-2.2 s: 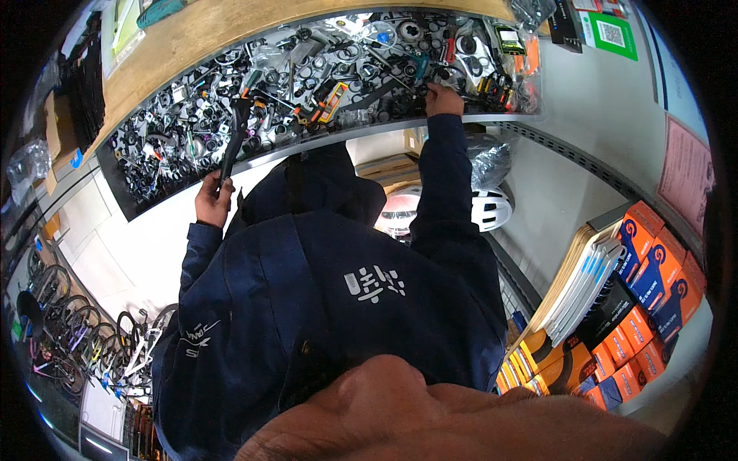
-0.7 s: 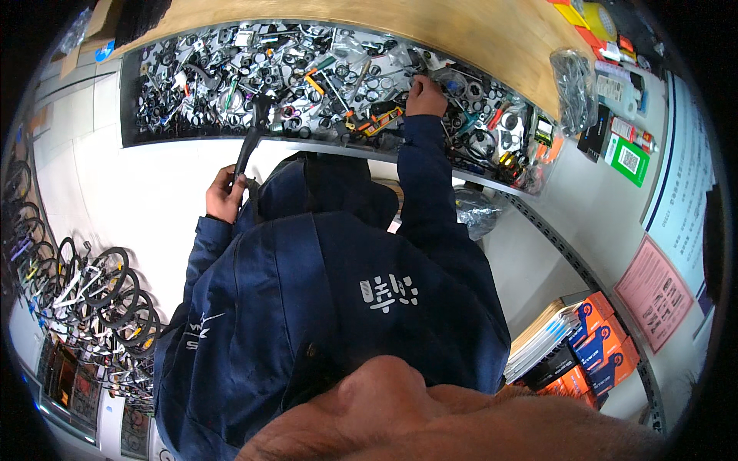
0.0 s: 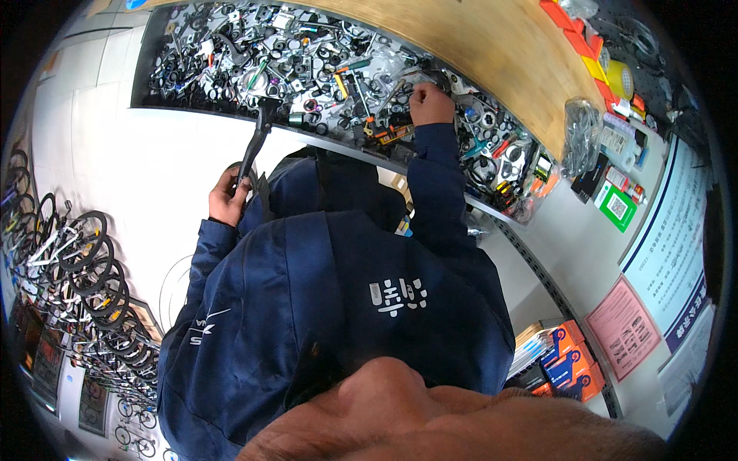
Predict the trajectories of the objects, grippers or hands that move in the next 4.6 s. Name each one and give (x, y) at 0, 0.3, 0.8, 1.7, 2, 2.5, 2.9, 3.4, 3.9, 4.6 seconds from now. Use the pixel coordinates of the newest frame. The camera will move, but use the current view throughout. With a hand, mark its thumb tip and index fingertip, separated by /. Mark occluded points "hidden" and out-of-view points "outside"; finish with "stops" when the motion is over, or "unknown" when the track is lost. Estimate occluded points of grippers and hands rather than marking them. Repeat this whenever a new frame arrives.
black bicycle kickstand: (253, 150) (255, 151) (256, 156) (259, 158) (254, 159) (246, 162) (244, 165) (241, 169) (243, 177) (250, 181)
left hand: (247, 181)/(244, 171) (249, 182)/(246, 174) (252, 188)/(249, 180) (255, 190)/(252, 181) (252, 191)/(250, 183) (247, 196)/(245, 190) (247, 198)/(245, 192) (246, 201)/(245, 195) (249, 207)/(247, 200) (257, 212)/(255, 206)
right hand: (411, 92)/(413, 88) (372, 60)/(371, 55) (341, 53)/(339, 47) (349, 54)/(348, 47) (343, 43)/(341, 36) (312, 35)/(304, 31) (311, 33)/(305, 26) (268, 37)/(260, 35) (290, 9)/outside (264, 12)/(263, 5)

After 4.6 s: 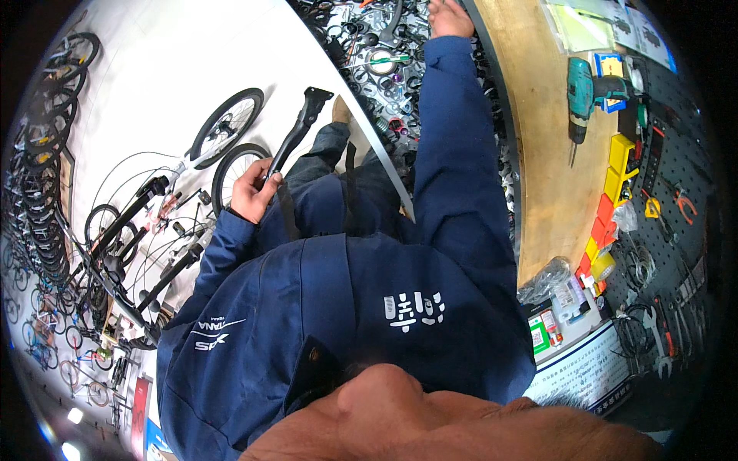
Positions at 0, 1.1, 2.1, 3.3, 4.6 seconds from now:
black bicycle kickstand: (291, 142) (283, 119) (286, 110) (287, 118) (248, 118)
left hand: (278, 178)/(276, 168) (268, 155)/(270, 144) (267, 142)/(268, 136) (275, 147)/(274, 141) (233, 151)/(238, 147)
right hand: (435, 2)/outside (361, 121)/(359, 109) (437, 76)/(435, 67) (381, 46)/(372, 37) (419, 140)/(415, 132)

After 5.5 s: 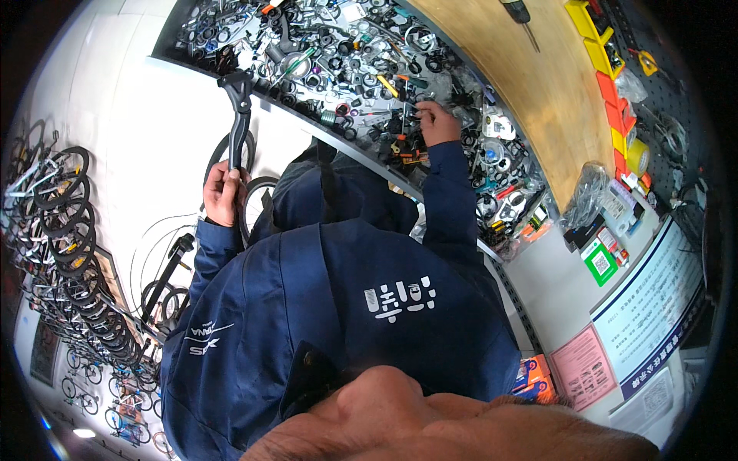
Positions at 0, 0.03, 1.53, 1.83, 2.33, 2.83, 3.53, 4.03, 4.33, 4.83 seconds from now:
black bicycle kickstand: (239, 138) (239, 138) (302, 27) (284, 29) (155, 68) (46, 144) hidden hidden hidden hidden
silver hex key: (407, 108) (408, 110) (500, 54) (478, 42) outside (142, 4) hidden hidden hidden hidden
left hand: (234, 172)/(236, 164) (235, 171)/(237, 163) (295, 62)/(298, 59) (282, 61)/(286, 59) (162, 97)/(169, 89) (50, 146)/(52, 135) unknown
right hand: (422, 112)/(419, 106) (427, 111)/(424, 105) (497, 61)/(497, 59) (480, 51)/(481, 51) outside (141, 7)/(143, 10) unknown

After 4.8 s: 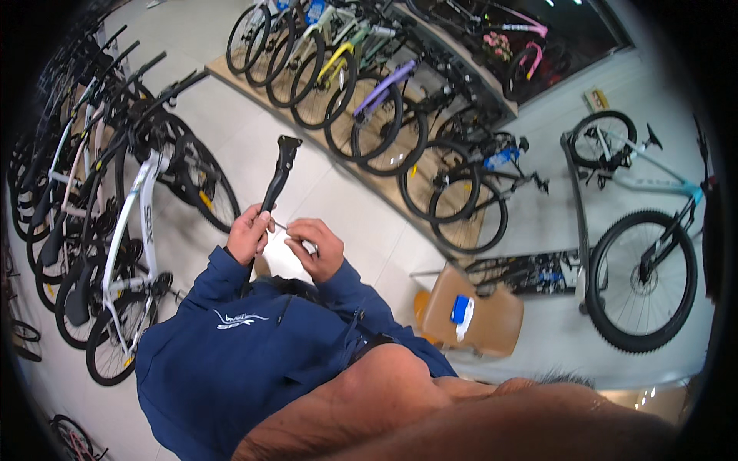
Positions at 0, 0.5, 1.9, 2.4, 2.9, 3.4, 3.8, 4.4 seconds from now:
black bicycle kickstand: (274, 190) (282, 97) outside outside outside outside outside outside
silver hex key: (293, 233) (297, 98) outside outside outside outside outside hidden
left hand: (266, 213)/(274, 208) (273, 108)/(276, 112) (199, 0)/(200, 3) outside outside outside outside outside
right hand: (291, 241)/(294, 230) (304, 114)/(304, 102) outside outside outside outside outside outside

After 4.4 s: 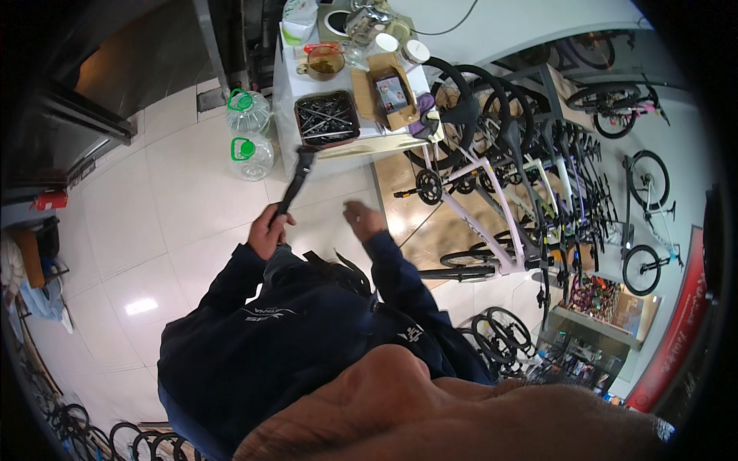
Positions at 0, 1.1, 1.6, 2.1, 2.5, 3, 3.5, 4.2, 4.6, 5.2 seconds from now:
black bicycle kickstand: (289, 196) (482, 343) (503, 360) (523, 351) (543, 331) (568, 311) (571, 320) (575, 314) (583, 309) (584, 302)
silver hex key: hidden hidden hidden hidden hidden hidden (570, 298) (581, 291) (584, 286) (594, 281)
left hand: (283, 218)/(289, 211) (483, 353)/(484, 354) (511, 361)/(508, 363) (528, 354)/(527, 349) (554, 325)/(550, 330) (577, 307)/(573, 309) (574, 298)/(570, 297) (583, 290)/(582, 291) (586, 285)/(585, 285) (596, 280)/(595, 280)
right hand: (345, 212)/(347, 204) (439, 346)/(439, 339) (478, 375)/(475, 371) (506, 365)/(503, 362) (529, 346)/(526, 343) (557, 325)/(556, 321) (566, 323)/(566, 321) (573, 313)/(571, 313) (581, 311)/(579, 313) (583, 304)/(581, 305)

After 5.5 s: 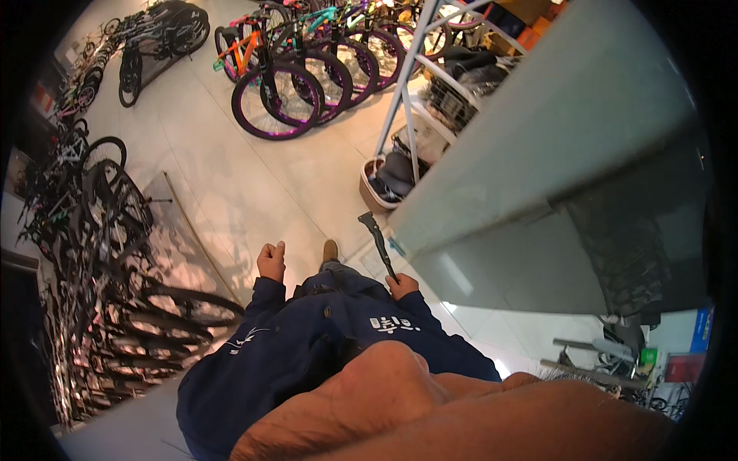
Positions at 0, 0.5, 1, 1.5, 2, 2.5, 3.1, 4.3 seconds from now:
black bicycle kickstand: (382, 248) (341, 116) (364, 69) (410, 60) (430, 66) (438, 92) (449, 111) (465, 106)
silver hex key: hidden hidden hidden (395, 60) (418, 65) hidden hidden hidden
left hand: (280, 241)/(275, 257) (275, 136)/(266, 148) (313, 59)/(302, 63) (396, 59)/(387, 60) (428, 64)/(422, 70) (437, 93)/(433, 96) (446, 112)/(443, 113) (462, 107)/(459, 108)
right hand: (385, 276)/(391, 283) (345, 139)/(349, 147) (356, 80)/(355, 89) (401, 64)/(398, 70) (421, 64)/(418, 68) (424, 89)/(428, 96) (443, 128)/(459, 132) (444, 135)/(458, 137)

